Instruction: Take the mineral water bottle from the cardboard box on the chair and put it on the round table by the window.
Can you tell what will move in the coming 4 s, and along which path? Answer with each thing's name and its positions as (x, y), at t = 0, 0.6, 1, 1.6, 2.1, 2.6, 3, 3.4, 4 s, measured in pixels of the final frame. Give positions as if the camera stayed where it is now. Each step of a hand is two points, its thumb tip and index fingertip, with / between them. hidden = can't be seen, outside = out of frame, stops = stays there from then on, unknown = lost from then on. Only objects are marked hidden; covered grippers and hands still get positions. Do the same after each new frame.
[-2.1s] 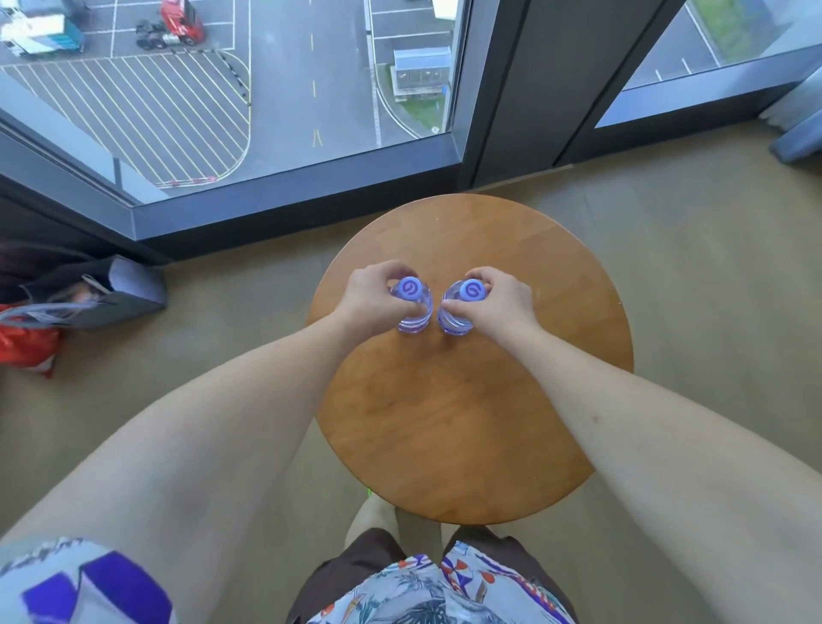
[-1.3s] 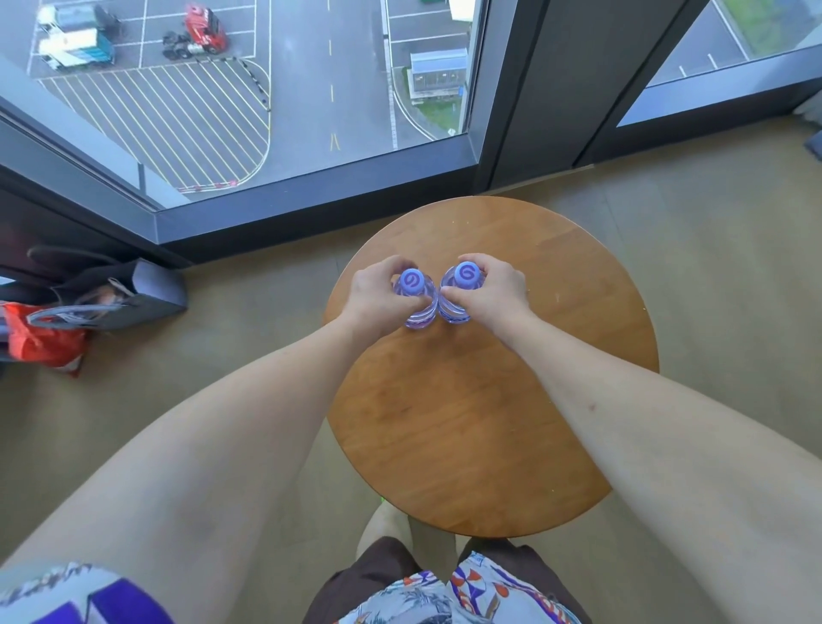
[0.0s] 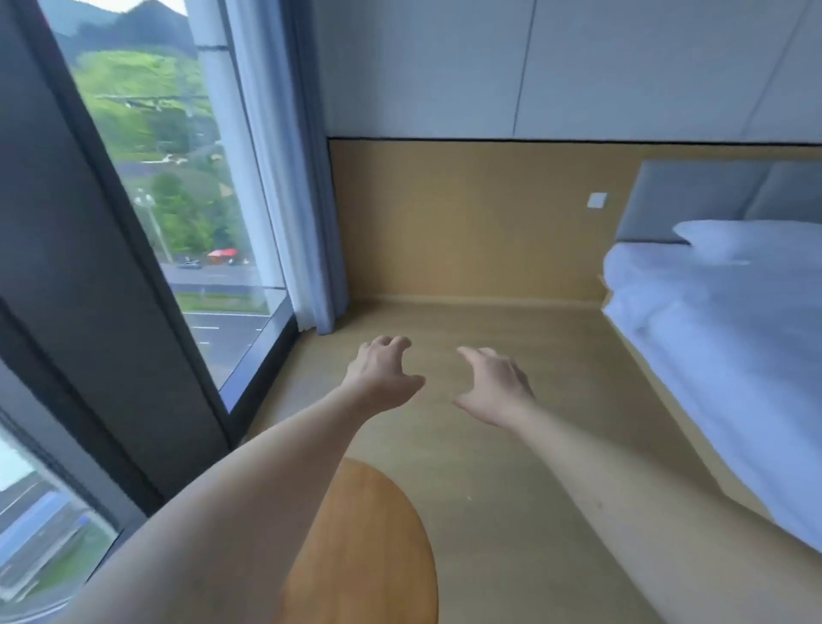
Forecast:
left hand: (422, 378)/(406, 343) outside outside unknown
right hand: (452, 396)/(459, 349) outside outside unknown

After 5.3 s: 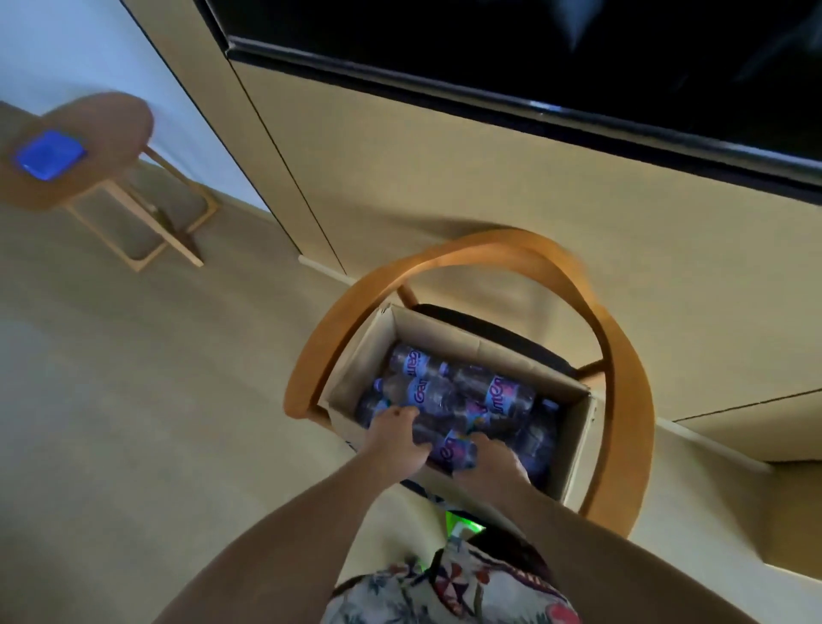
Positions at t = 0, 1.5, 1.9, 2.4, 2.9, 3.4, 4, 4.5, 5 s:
clear water bottle with blue cap: (417, 392) (427, 391) (427, 371) (499, 346) outside hidden hidden hidden hidden
clear water bottle with blue cap: (447, 448) (450, 440) (462, 432) (568, 426) outside hidden hidden hidden hidden
left hand: (431, 439)/(415, 407) (409, 405)/(430, 376) (416, 398)/(428, 359) (516, 369)/(536, 335) outside unknown
right hand: (448, 475)/(464, 441) (447, 450)/(458, 426) (462, 459)/(477, 431) (525, 425)/(568, 431) outside unknown

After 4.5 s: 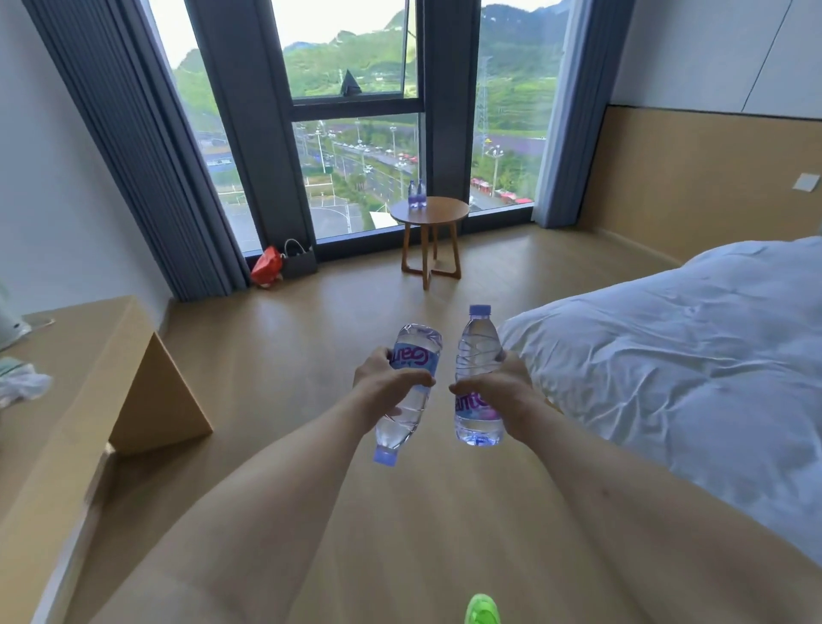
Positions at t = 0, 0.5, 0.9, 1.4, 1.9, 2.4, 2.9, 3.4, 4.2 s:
clear water bottle with blue cap: (407, 391) (420, 260) (408, 224) (404, 192) (419, 174) (416, 171) (412, 169) (424, 170) (435, 179)
clear water bottle with blue cap: (479, 378) (466, 253) (442, 217) (430, 186) (443, 170) (434, 162) (429, 159) (440, 166) (447, 180)
left hand: (435, 378)/(410, 359) (436, 261)/(419, 259) (422, 228)/(408, 222) (418, 198)/(408, 194) (429, 179)/(422, 179) (424, 175)/(419, 178) (419, 170)/(415, 173) (429, 172)/(425, 174) (430, 179)/(430, 176)
right hand: (446, 390)/(471, 362) (445, 270)/(461, 260) (428, 231)/(443, 226) (420, 198)/(436, 196) (435, 180)/(444, 181) (430, 163)/(435, 171) (426, 159)/(433, 168) (435, 170)/(442, 171) (444, 182)/(449, 182)

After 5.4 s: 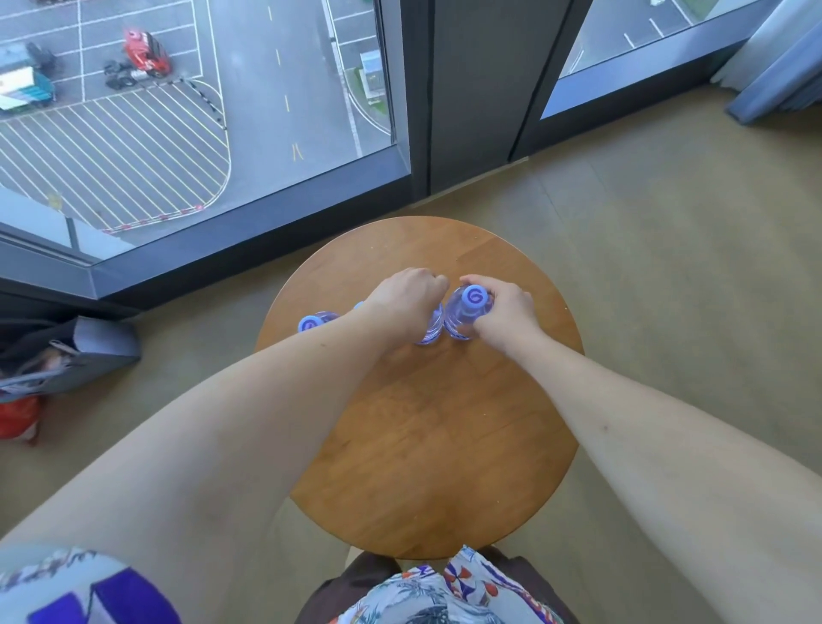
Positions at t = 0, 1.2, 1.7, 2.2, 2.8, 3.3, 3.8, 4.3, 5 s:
clear water bottle with blue cap: (428, 322) (416, 415) (416, 415) hidden hidden hidden hidden hidden hidden
clear water bottle with blue cap: (465, 313) (460, 392) hidden hidden hidden hidden hidden hidden hidden
left hand: (415, 307)/(427, 300) (471, 259)/(481, 173) outside unknown
right hand: (465, 330)/(464, 285) (508, 298)/(582, 162) unknown

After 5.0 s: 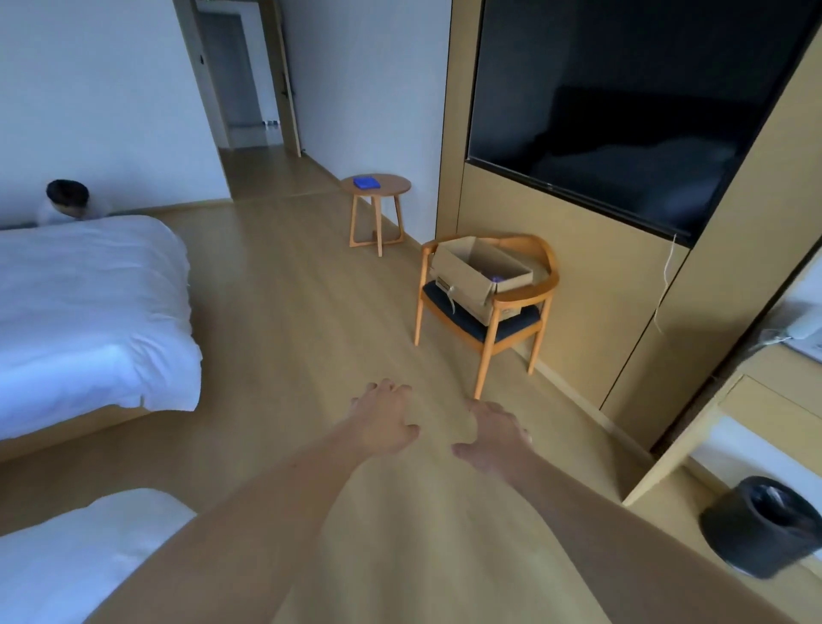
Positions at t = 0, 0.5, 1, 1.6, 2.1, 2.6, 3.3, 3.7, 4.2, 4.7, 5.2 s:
clear water bottle with blue cap: hidden hidden hidden hidden (451, 279) (451, 279) (451, 285) (455, 280) (471, 242) (502, 198) (535, 192)
clear water bottle with blue cap: hidden hidden (497, 285) (497, 285) (497, 285) (497, 285) (493, 286) (490, 283) (494, 258) (525, 214) (546, 213)
left hand: (420, 426)/(405, 391) (419, 318)/(412, 300) (435, 266)/(432, 257) (448, 240)/(451, 235) (465, 250)/(464, 250) (469, 262)/(469, 263) (455, 287)/(461, 292) (453, 281)/(465, 284) (473, 243)/(475, 243) (509, 201)/(513, 199) (542, 201)/(550, 197)
right hand: (451, 446)/(465, 398) (434, 329)/(446, 307) (441, 277)/(451, 266) (450, 252)/(463, 252) (470, 257)/(480, 262) (482, 267)/(491, 271) (482, 288)/(493, 281) (483, 286)/(490, 277) (484, 255)/(499, 257) (515, 207)/(533, 208) (540, 202)/(552, 207)

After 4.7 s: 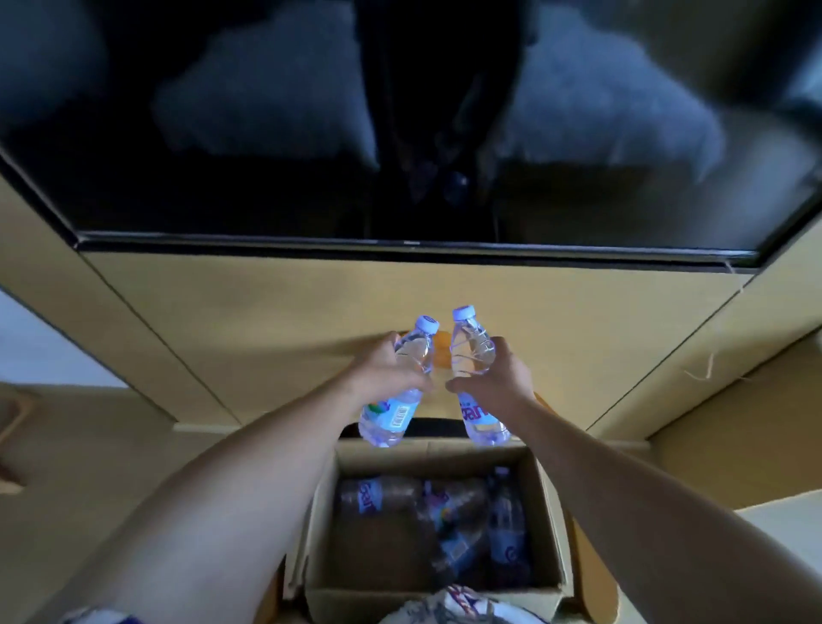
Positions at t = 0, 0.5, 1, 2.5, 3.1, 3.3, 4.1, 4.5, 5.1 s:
clear water bottle with blue cap: (399, 383) (600, 394) outside hidden hidden hidden hidden hidden hidden
clear water bottle with blue cap: (478, 378) (697, 450) outside hidden hidden hidden hidden hidden hidden
left hand: (435, 387)/(413, 357) (646, 414)/(614, 366) outside unknown
right hand: (448, 384)/(477, 351) (655, 429)/(712, 431) outside unknown

